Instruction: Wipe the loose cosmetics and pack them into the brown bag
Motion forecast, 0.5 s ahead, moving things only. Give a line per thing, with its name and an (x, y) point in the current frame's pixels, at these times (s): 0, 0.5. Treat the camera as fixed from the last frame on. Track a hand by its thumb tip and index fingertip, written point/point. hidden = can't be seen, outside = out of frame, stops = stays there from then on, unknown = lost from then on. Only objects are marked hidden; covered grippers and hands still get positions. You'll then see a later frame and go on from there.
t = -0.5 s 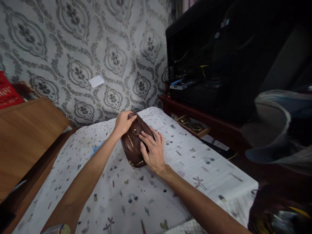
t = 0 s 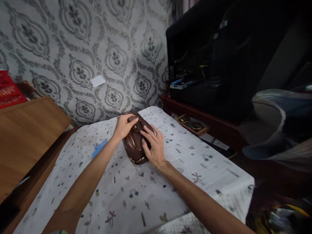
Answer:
left hand: (138, 118)/(137, 122) (126, 123)/(123, 128)
right hand: (144, 139)/(139, 132) (137, 143)/(144, 129)

